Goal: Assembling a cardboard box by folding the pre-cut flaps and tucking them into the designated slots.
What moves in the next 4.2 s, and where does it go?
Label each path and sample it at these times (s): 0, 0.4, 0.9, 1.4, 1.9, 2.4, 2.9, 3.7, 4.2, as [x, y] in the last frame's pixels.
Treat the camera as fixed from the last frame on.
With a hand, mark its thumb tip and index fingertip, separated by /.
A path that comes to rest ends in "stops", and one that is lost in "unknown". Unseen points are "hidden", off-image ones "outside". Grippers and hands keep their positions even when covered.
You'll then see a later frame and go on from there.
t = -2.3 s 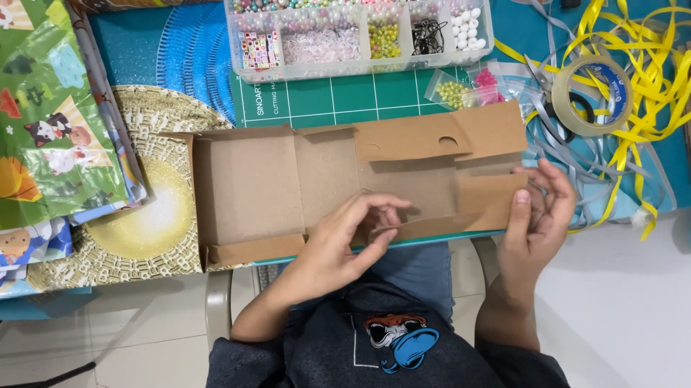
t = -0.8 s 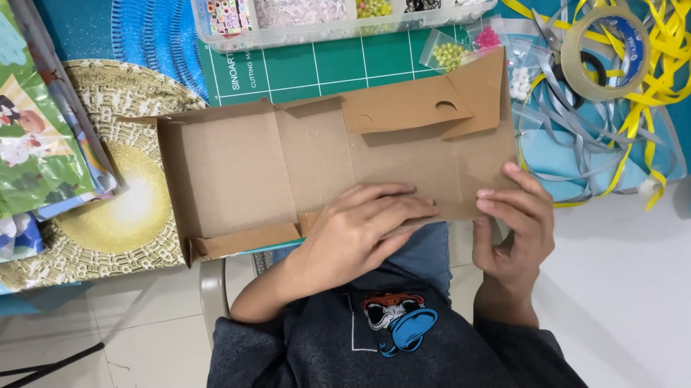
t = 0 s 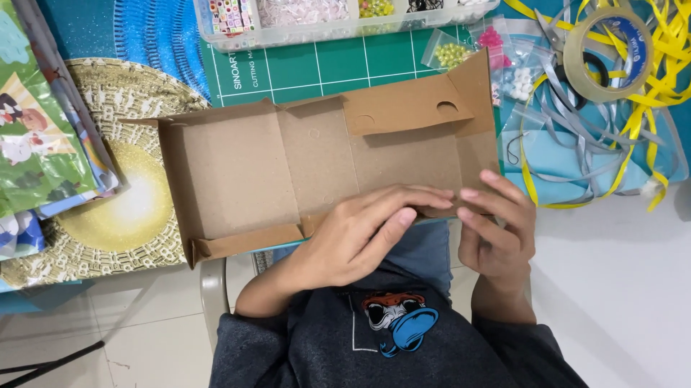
left hand: [416, 215]/[451, 203] [415, 209]/[446, 194] [434, 224]/[450, 201] [422, 210]/[456, 203] [426, 212]/[467, 199] [447, 213]/[459, 207] [445, 214]/[478, 205] [466, 293]/[480, 206] [436, 215]/[465, 203]
right hand: [466, 206]/[460, 210] [464, 214]/[465, 214] [467, 220]/[476, 228] [471, 213]/[475, 225] [474, 212]/[478, 226] [474, 215]/[476, 225] [482, 215]/[485, 224] [499, 224]/[499, 224] [478, 232]/[493, 196]

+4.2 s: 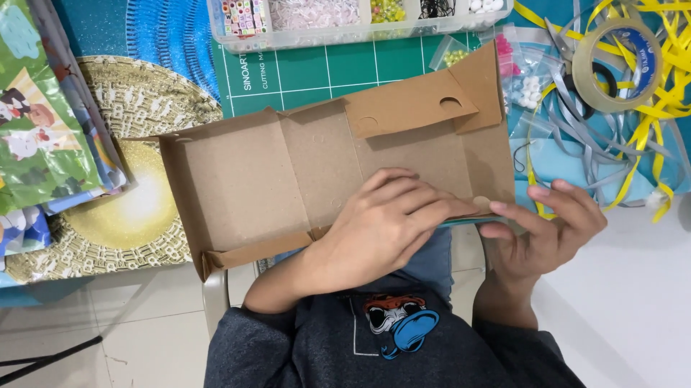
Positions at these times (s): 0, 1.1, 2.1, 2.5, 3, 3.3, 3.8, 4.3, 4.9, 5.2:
brown cardboard box: [341, 171] [349, 156] [378, 148] [379, 147] [382, 145] [382, 144] [383, 145] [380, 147] [384, 143] [389, 143]
left hand: [442, 217]/[473, 206] [327, 230]/[304, 233] [386, 226]/[390, 216] [392, 224]/[399, 212] [414, 256]/[401, 210] [394, 223]/[400, 206] [389, 216]/[391, 216] [391, 216]/[394, 219] [321, 272]/[272, 219] [284, 250]/[269, 225]
right hand: [484, 236]/[500, 200] [412, 217]/[412, 226] [415, 227]/[418, 234] [415, 224]/[417, 230] [418, 223]/[414, 228] [423, 224]/[417, 228] [418, 225]/[423, 224] [427, 228]/[418, 210] [417, 232]/[418, 208] [410, 225]/[419, 212]

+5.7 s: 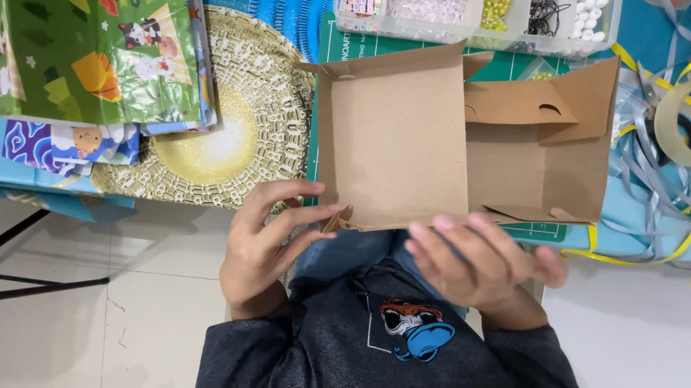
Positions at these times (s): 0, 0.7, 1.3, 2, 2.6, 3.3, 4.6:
brown cardboard box: [466, 142] [467, 141] [472, 142] [477, 138] [475, 138] [480, 139] [482, 137]
left hand: [329, 229]/[331, 208] [331, 215]/[333, 201] [347, 248]/[353, 228] [358, 242]/[372, 225] [354, 245]/[377, 225] [359, 241]/[381, 226] [378, 242]/[380, 223]
right hand: [412, 244]/[421, 225] [350, 221]/[339, 210] [369, 264]/[371, 267] [377, 255]/[382, 262] [378, 257]/[381, 265] [379, 256]/[379, 262] [386, 236]/[395, 228]

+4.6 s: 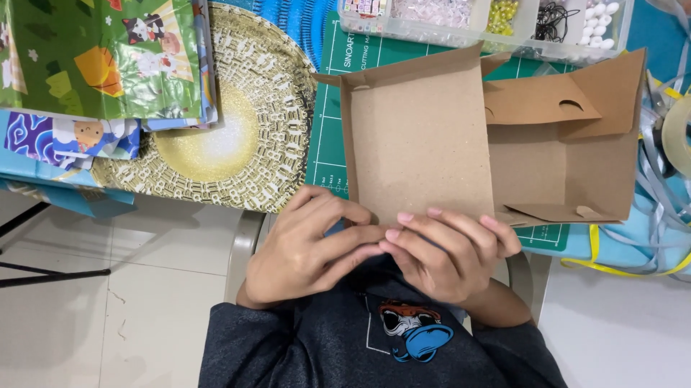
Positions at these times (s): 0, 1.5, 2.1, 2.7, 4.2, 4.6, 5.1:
brown cardboard box: [489, 145] [492, 144] [491, 144] [488, 144] [475, 104] [535, 82] [567, 120]
left hand: [381, 248]/[383, 229] [382, 242]/[380, 229] [384, 243]/[380, 231] [393, 251]/[383, 243] [359, 150]/[391, 150] [483, 235]/[469, 251] [458, 210]/[448, 202]
right hand: [388, 243]/[397, 234] [395, 242]/[401, 232] [395, 245]/[401, 232] [430, 255]/[401, 235] outside [669, 19]/outside [626, 189]/outside

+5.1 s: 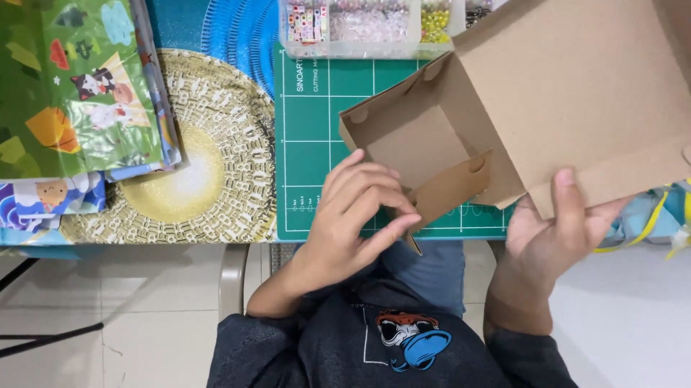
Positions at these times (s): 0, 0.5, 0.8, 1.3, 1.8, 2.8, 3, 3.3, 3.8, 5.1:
brown cardboard box: [502, 119] [491, 124] [490, 125] [488, 127] [486, 125] [502, 139] [490, 141] [497, 143] [493, 143] [471, 130]
left hand: [416, 217]/[406, 211] [415, 224]/[404, 213] [406, 217]/[381, 200] [410, 225]/[395, 221] [403, 223]/[392, 224] [390, 203]/[388, 220] [447, 225]/[459, 194] [431, 221]/[439, 226] [412, 223]/[419, 237] [457, 199]/[471, 195]
right hand: [566, 174]/[657, 155] [556, 191]/[653, 176] [561, 192]/[648, 183] [554, 196]/[646, 191] [551, 196]/[638, 193] [583, 228]/[650, 253] [504, 239]/[519, 215] [529, 207]/[527, 203] [521, 189]/[520, 190] [481, 223]/[482, 224]

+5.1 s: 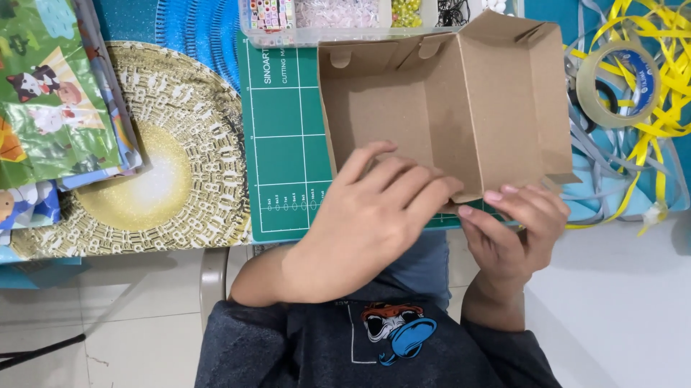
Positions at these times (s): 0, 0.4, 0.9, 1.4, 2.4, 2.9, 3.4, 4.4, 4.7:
left hand: [439, 188]/[453, 183] [444, 181]/[456, 198] [438, 182]/[437, 185] [439, 187]/[441, 191] [441, 193]/[447, 189] [445, 207]/[441, 200] [413, 230]/[400, 175] [350, 206]/[361, 196] [353, 210]/[353, 202]
right hand: [464, 211]/[466, 212] [472, 205]/[464, 217] [453, 226]/[448, 223] [458, 221]/[452, 225] [465, 220]/[452, 221] [466, 208]/[451, 220] [451, 194]/[455, 197] [363, 226]/[367, 229] [358, 222]/[363, 223]

